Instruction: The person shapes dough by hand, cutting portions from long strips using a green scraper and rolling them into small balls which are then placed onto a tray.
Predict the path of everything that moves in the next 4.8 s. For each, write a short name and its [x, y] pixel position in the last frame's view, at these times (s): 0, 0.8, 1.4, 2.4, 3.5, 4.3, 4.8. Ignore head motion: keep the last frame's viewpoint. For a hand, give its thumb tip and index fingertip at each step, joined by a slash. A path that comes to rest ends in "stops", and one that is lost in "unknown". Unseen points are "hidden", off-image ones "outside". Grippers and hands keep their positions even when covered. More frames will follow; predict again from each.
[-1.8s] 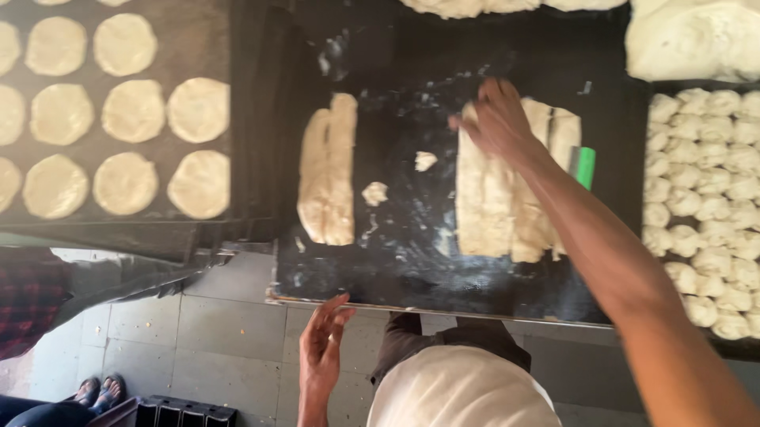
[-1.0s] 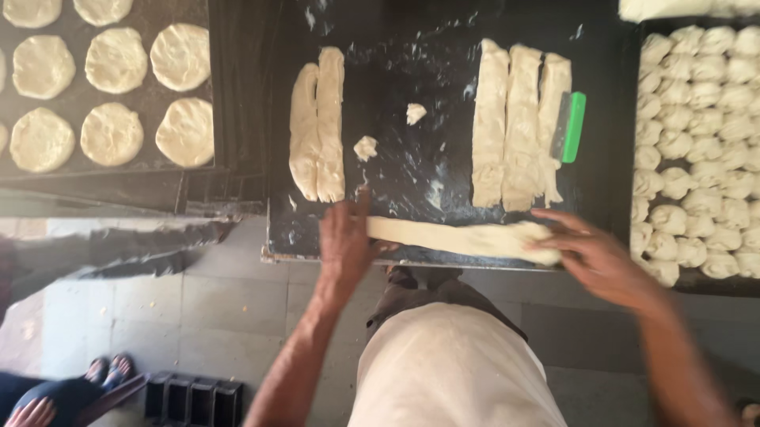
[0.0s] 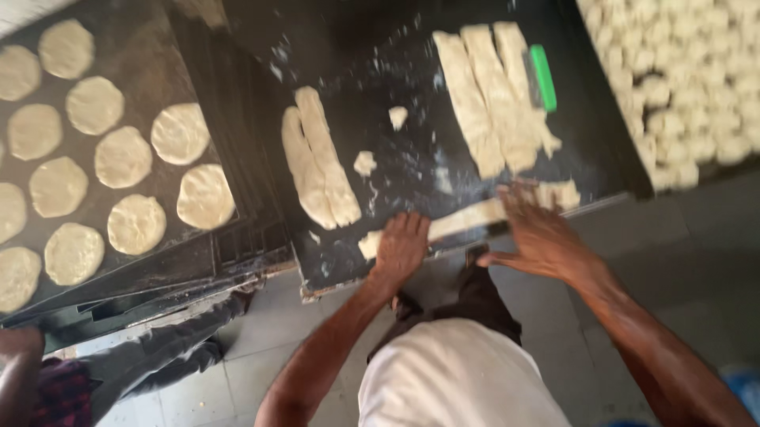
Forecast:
green dough scraper: [538, 78] [538, 78] [392, 213] [458, 182] [546, 114] [507, 90] [507, 90]
long dough strip: [469, 218] [443, 230] [446, 219] [441, 230] hidden hidden hidden
small dough piece: hidden hidden hidden [336, 262] [442, 206] [504, 200] [442, 218]
left hand: [434, 241]/[421, 225] [364, 276]/[352, 244] [388, 274]/[344, 233] [334, 273]/[335, 246] [448, 208]/[445, 197] [491, 225]/[478, 173] [419, 250]/[436, 220]
right hand: [480, 271]/[499, 201] [469, 148]/[479, 131] [377, 195]/[378, 175] [445, 197]/[449, 174] [560, 92]/[578, 48] [504, 201]/[500, 180] [446, 230]/[445, 196]

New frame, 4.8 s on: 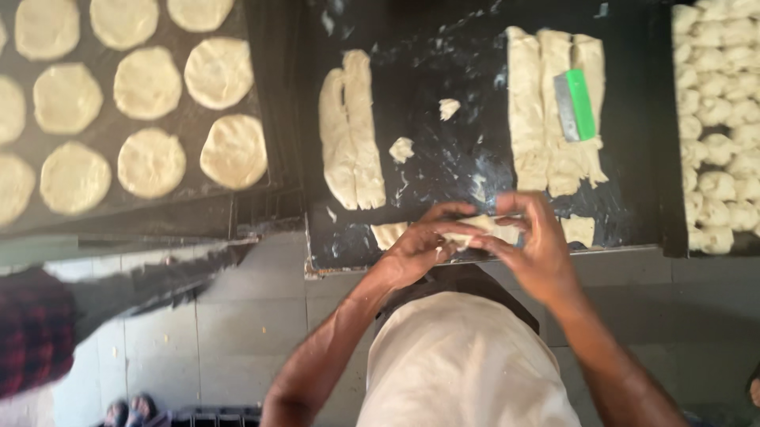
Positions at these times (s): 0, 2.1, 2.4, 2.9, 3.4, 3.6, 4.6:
small dough piece: [577, 230] [577, 230] [556, 233] [510, 214] [459, 192] [458, 206] [546, 201]
left hand: [447, 255]/[475, 231] [557, 213]/[564, 195] [515, 241]/[531, 225] [420, 132]/[410, 116] [445, 196]/[459, 167] [455, 213]/[467, 186] [552, 201]/[545, 183]

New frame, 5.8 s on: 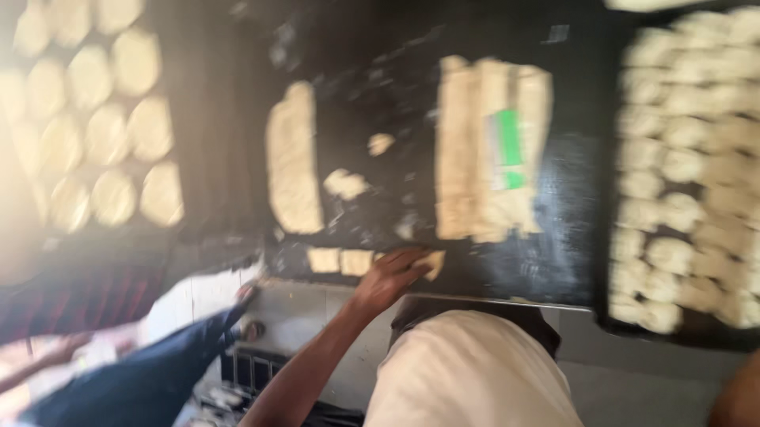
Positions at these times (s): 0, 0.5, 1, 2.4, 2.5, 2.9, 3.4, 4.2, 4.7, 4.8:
small dough piece: [429, 263] [336, 259] [366, 264] [515, 291] [534, 291] outside hidden hidden hidden hidden
small dough piece: [375, 275] [375, 275] [375, 275] [375, 275] [375, 275] [375, 275] [398, 267] [346, 255] [351, 265] [349, 268]
left hand: [415, 281]/[429, 267] [311, 266]/[319, 246] [331, 281]/[347, 259] [510, 289]/[529, 285] [525, 297]/[546, 289] [466, 227]/[484, 219] [383, 276]/[397, 262] [337, 261]/[348, 243] [337, 280]/[343, 241] [346, 273]/[359, 243]

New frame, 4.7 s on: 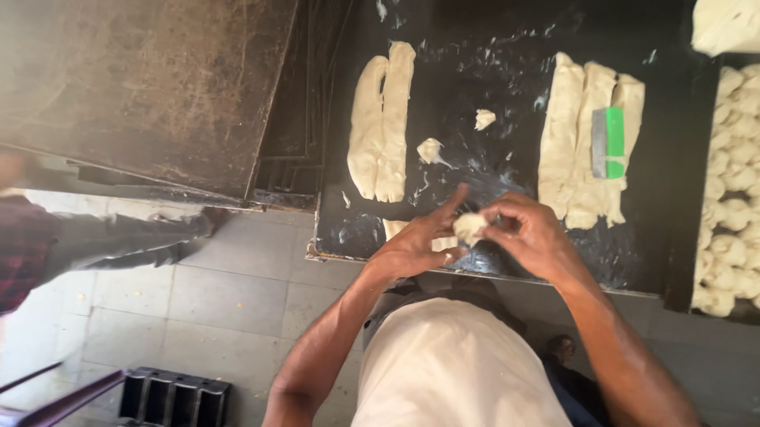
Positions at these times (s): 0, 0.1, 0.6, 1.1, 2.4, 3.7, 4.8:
small dough piece: [469, 227] [462, 231] [513, 243] [566, 228] hidden hidden hidden
small dough piece: [457, 240] [457, 240] [457, 240] hidden [439, 217] [658, 289] hidden
small dough piece: hidden hidden [440, 233] hidden hidden hidden [581, 280]
left hand: [455, 244]/[464, 199] [460, 237]/[473, 205] [552, 246]/[564, 218] [646, 235]/[659, 225] [410, 224]/[409, 222] [566, 276]/[576, 248] [535, 279]/[528, 266]
right hand: [479, 231]/[477, 210] [484, 238]/[476, 220] [566, 244]/[565, 228] [675, 242]/[688, 228] [470, 145]/[477, 124] [598, 281]/[600, 265] [623, 287]/[631, 276]

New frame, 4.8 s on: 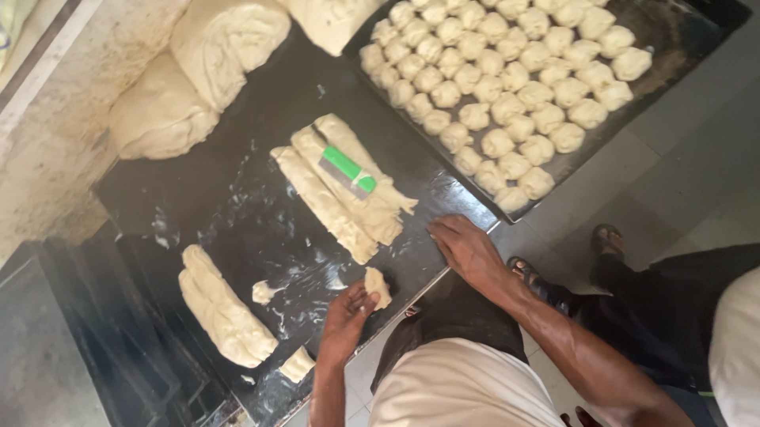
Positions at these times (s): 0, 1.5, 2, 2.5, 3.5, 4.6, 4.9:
small dough piece: [376, 287] [421, 203] hidden hidden hidden hidden hidden
small dough piece: [297, 364] [297, 364] [284, 361] [271, 358] [292, 341] [551, 183] [687, 45]
left hand: [378, 295]/[380, 281] [359, 254]/[357, 215] [291, 307]/[293, 299] [287, 368]/[256, 357] [296, 348]/[303, 318] [465, 225]/[484, 199] [383, 227]/[386, 213]
right hand: [435, 238]/[430, 227] [418, 184]/[408, 194] [596, 23]/outside [335, 148]/[330, 124] [315, 359]/[287, 351] [593, 167]/[554, 175] [723, 14]/outside

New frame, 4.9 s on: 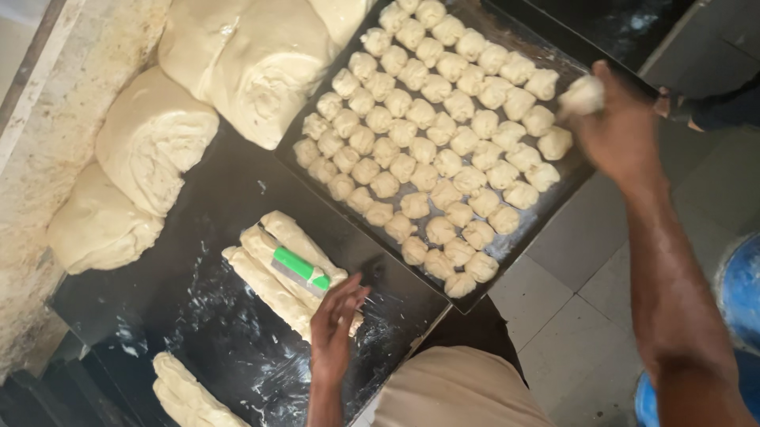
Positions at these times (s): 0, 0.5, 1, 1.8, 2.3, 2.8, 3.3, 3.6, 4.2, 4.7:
green dough scraper: [299, 270] [273, 248] [267, 266] [257, 302] [257, 302] [257, 302] [257, 302] [257, 302] [233, 315] outside
long dough strip: [271, 294] [271, 294] [262, 287] [319, 390] [317, 394] outside outside outside outside outside
left hand: [351, 302]/[352, 283] outside/[294, 408] outside outside [379, 321]/[362, 308] outside/[297, 426] outside outside outside outside
right hand: [602, 75]/[611, 55] [279, 293]/[270, 265] [231, 288]/[218, 254] [379, 316]/[356, 322] [391, 317]/[371, 316] [376, 410]/[352, 334] outside outside [246, 315]/[222, 288] outside

